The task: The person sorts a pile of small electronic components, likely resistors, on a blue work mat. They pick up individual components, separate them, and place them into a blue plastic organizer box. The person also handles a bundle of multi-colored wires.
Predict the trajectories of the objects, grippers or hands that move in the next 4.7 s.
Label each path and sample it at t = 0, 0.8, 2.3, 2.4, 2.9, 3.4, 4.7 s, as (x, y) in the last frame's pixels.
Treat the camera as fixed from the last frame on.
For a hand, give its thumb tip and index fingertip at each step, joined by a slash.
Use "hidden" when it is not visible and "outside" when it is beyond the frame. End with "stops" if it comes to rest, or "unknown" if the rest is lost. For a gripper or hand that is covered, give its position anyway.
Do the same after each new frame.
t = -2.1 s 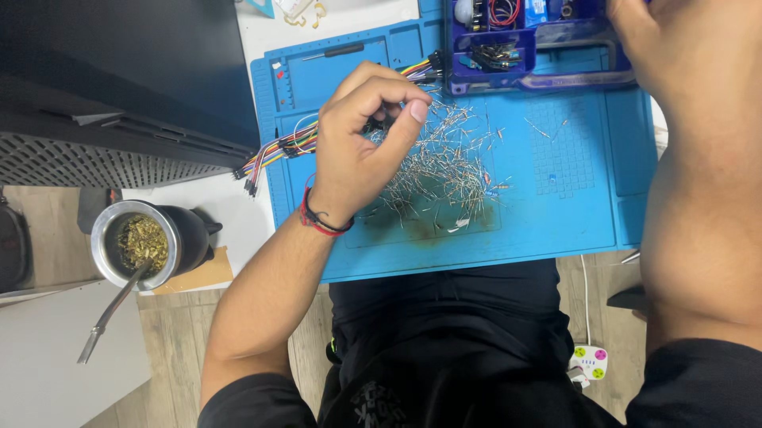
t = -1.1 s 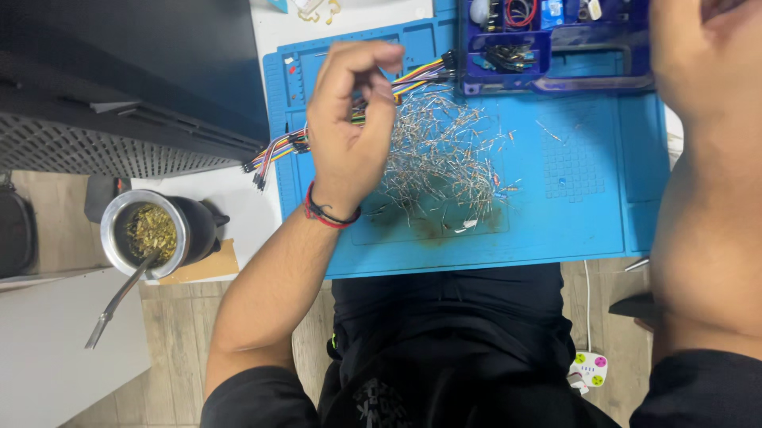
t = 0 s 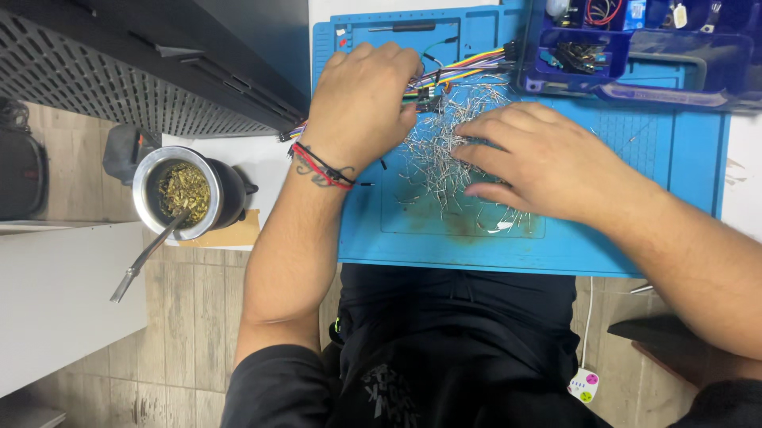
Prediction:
bundle of multi-colored jumper wires: (411, 87) (412, 89) (421, 77) (424, 74) (407, 82) (417, 81) (407, 87)
left hand: (404, 108)/(409, 80) (444, 92)/(435, 84) (425, 67)/(433, 69) (424, 68)/(433, 70) (433, 82)/(434, 62) (434, 73)/(442, 48) (440, 109)/(445, 76)
right hand: (466, 195)/(457, 152) (474, 163)/(485, 155) (463, 57)/(463, 79) (464, 58)/(461, 78) (605, 26)/(618, 16) (632, 15)/(635, 4) (444, 208)/(454, 103)

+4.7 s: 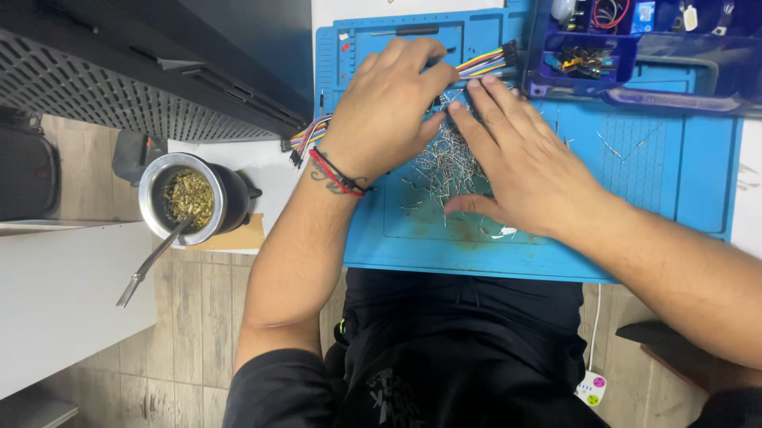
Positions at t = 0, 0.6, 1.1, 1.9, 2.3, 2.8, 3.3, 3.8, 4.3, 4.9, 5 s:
left hand: (441, 112)/(446, 80) (455, 80)/(455, 71) (444, 57)/(448, 49) (446, 62)/(452, 51) (434, 68)/(453, 72) (490, 114)/(493, 88) (498, 124)/(516, 70) (493, 133)/(483, 129) (506, 136)/(504, 97) (461, 114)/(467, 102) (443, 100)/(441, 81)
right hand: (446, 213)/(455, 107) (440, 203)/(464, 100) (421, 174)/(469, 103) (399, 161)/(467, 80) (409, 197)/(464, 106) (453, 233)/(494, 141) (509, 212)/(537, 166) (537, 193)/(560, 161) (558, 189)/(571, 173) (537, 186)/(543, 154) (490, 194)/(490, 151)

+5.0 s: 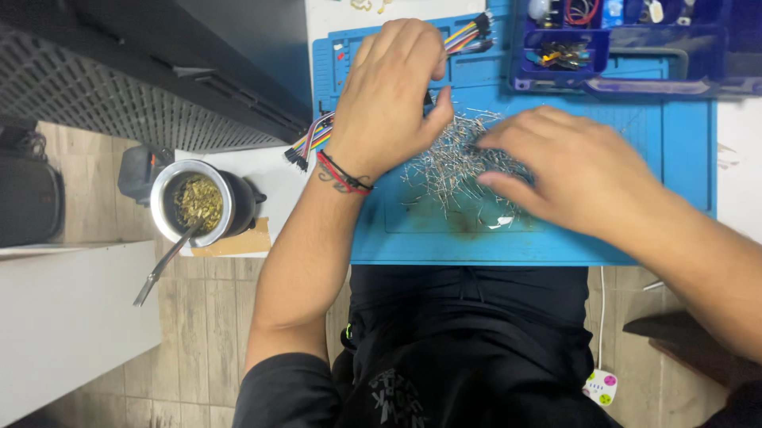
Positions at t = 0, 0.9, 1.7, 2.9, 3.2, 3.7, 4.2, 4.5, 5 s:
small resistor with wire leads: hidden hidden hidden hidden hidden (473, 118) (502, 113) (505, 111) (509, 123)
short red jumper wire with black ends: hidden hidden (395, 181) (399, 185) (421, 193) stops
left hand: (435, 96)/(432, 78) (416, 81)/(428, 58) (429, 222)/(414, 180) (493, 274)/(479, 221) (459, 183)/(451, 167) (442, 105)/(456, 113) (507, 125)/(497, 114) (501, 115)/(496, 109) (498, 117)/(501, 110)
right hand: (484, 182)/(482, 142) (442, 202)/(432, 145) (491, 137)/(490, 132) (530, 197)/(526, 156) (499, 179)/(498, 132) (482, 154)/(487, 150) (510, 107)/(520, 106) (505, 111)/(515, 107) (500, 132)/(516, 117)

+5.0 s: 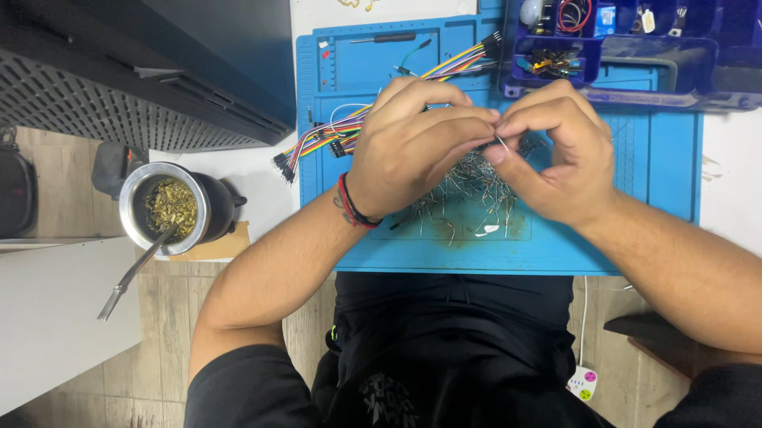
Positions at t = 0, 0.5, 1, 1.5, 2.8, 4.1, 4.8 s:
small resistor with wire leads: (498, 138) (499, 133) (500, 133) (498, 129) (500, 146) (504, 157) (506, 160)
left hand: (486, 132)/(490, 126) (487, 133)/(493, 126) (483, 133)/(482, 134) (481, 130)/(482, 128) (490, 150)/(497, 142) (490, 155)/(497, 151) (490, 158)/(497, 154)
right hand: (488, 146)/(505, 131) (504, 130)/(508, 125) (524, 125)/(525, 125) (505, 128)/(521, 125) (504, 136)/(509, 139) (501, 154)/(511, 152) (502, 159)/(511, 156)

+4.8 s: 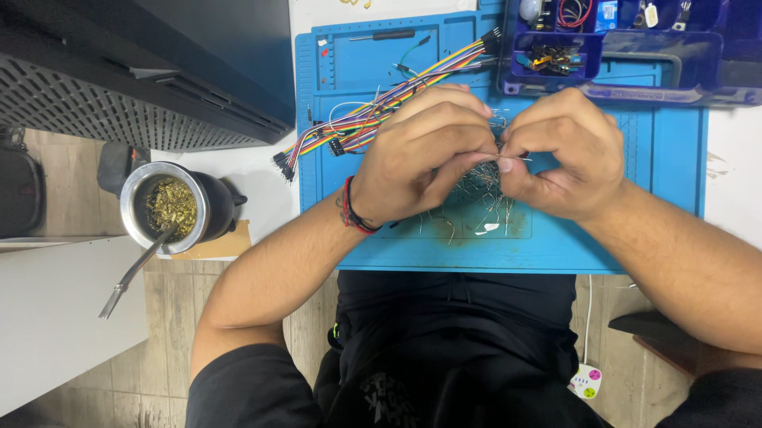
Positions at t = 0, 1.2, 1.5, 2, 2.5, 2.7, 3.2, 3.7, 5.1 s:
small resistor with wire leads: (502, 157) (502, 124) (497, 130) (498, 126) (498, 134) (497, 138) (495, 131) (494, 125) (498, 130)
left hand: (486, 155)/(493, 151) (496, 142)/(493, 120) (492, 142)/(493, 127) (488, 132)/(492, 120) (487, 133)/(489, 128) (483, 134)/(488, 128) (475, 121)/(485, 123) (470, 109)/(481, 116) (492, 133)/(490, 126)
right hand: (499, 156)/(509, 152) (514, 124)/(521, 120) (502, 125)/(502, 122) (491, 143)/(518, 112) (478, 149)/(506, 127) (480, 145)/(505, 130) (496, 127)/(504, 128) (500, 117)/(502, 123) (509, 125)/(507, 122)

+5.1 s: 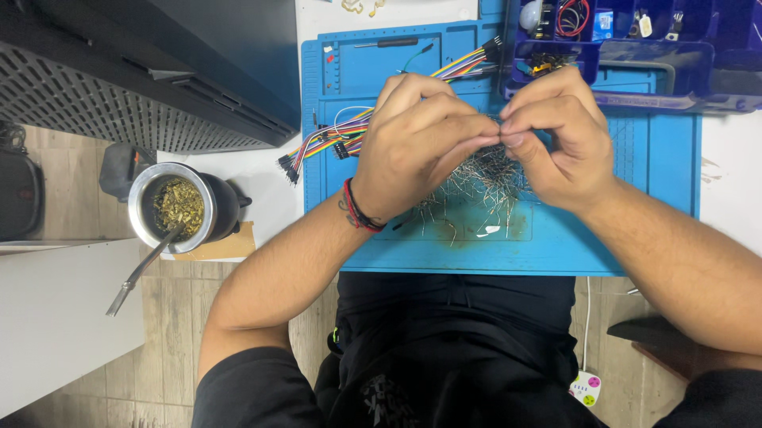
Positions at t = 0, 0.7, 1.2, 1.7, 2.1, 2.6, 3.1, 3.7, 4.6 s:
small resistor with wire leads: hidden hidden hidden hidden hidden (485, 154) (494, 149) (502, 142) (496, 150)
left hand: (494, 136)/(492, 130) (492, 133)/(487, 131) (484, 116)/(479, 118) (471, 108)/(470, 107) (462, 168)/(475, 138) (475, 171)/(475, 154) (482, 168)/(479, 149) (491, 139)/(483, 140) (491, 141)/(491, 141)
right hand: (511, 130)/(508, 127) (494, 129)/(501, 126) outside outside (571, 78)/(574, 69) (499, 150)/(499, 145) (513, 145)/(512, 147) (524, 133)/(525, 137) (502, 145)/(507, 142)

